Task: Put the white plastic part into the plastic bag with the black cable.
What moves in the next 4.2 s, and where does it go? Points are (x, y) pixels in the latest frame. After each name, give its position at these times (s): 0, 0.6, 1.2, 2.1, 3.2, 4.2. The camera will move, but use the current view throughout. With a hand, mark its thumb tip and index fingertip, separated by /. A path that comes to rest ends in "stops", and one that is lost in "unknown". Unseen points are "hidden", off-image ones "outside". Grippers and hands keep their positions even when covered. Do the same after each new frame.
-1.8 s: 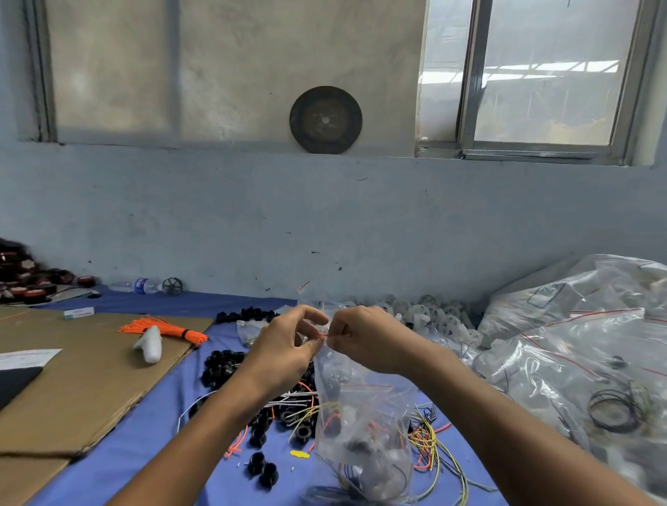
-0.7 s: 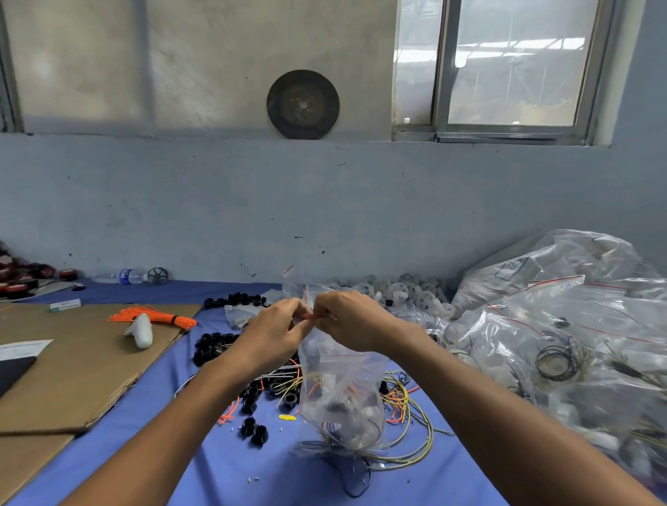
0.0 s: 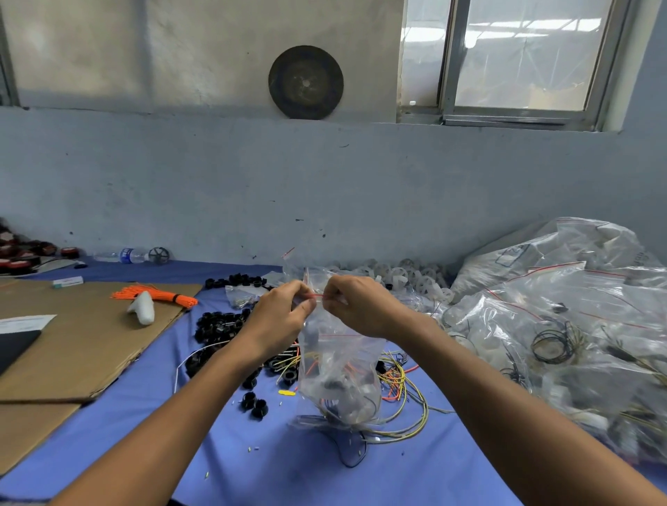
clear zip bag with white parts and cable: (340, 367) (339, 367) (336, 364) (339, 366) (333, 380) (332, 384)
left hand: (314, 299)/(314, 302) (320, 299)/(318, 298) (308, 302)/(310, 303) (312, 304)/(313, 306) (370, 311)/(365, 307) (361, 315)/(357, 312)
right hand: (324, 300)/(326, 299) (324, 298)/(326, 299) (352, 302)/(359, 289) (385, 312)/(387, 315) (371, 316)/(373, 320) (370, 320)/(368, 326)

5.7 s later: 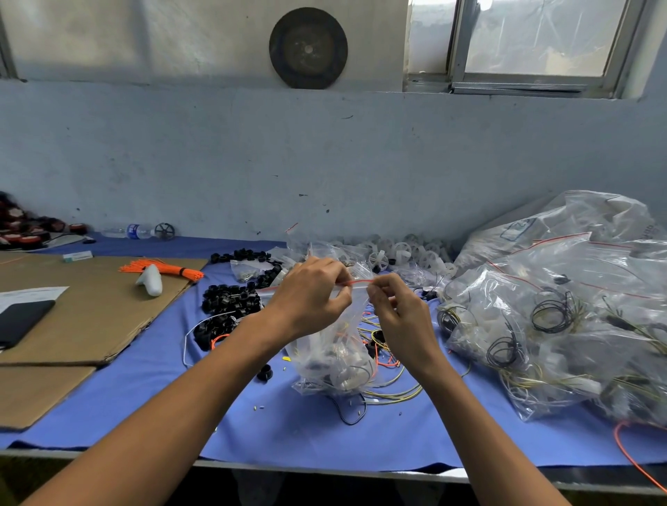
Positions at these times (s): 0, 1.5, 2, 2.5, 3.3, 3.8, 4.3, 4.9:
clear zip bag with white parts and cable: (328, 345) (329, 343) (328, 341) (328, 341) (330, 340) (328, 335) (328, 331) (340, 324)
left hand: (351, 284)/(348, 282) (339, 286)/(336, 285) (334, 284)/(333, 282) (329, 287)/(326, 285) (316, 290)/(316, 287) (314, 288)/(313, 285) (313, 284)/(306, 286) (343, 273)/(341, 272)
right hand: (372, 288)/(369, 294) (371, 289)/(369, 294) (371, 288)/(369, 294) (372, 287)/(369, 292) (376, 288)/(375, 294) (365, 285)/(364, 290) (352, 281)/(350, 284) (352, 273)/(346, 271)

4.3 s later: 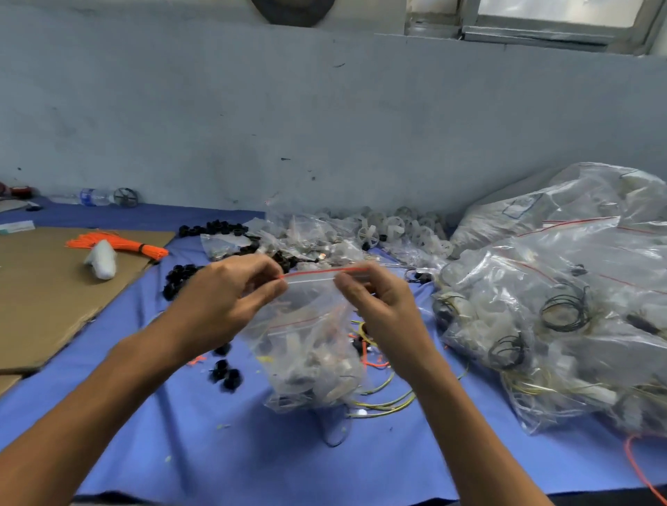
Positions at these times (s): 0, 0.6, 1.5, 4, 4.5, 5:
clear zip bag with white parts and cable: (307, 344) (323, 334) (315, 330) hidden hidden hidden
left hand: (288, 285)/(280, 287) (328, 269)/(325, 266) (321, 260)/(302, 269) unknown
right hand: (339, 280)/(336, 283) (338, 267)/(332, 264) (338, 264)/(331, 272) unknown

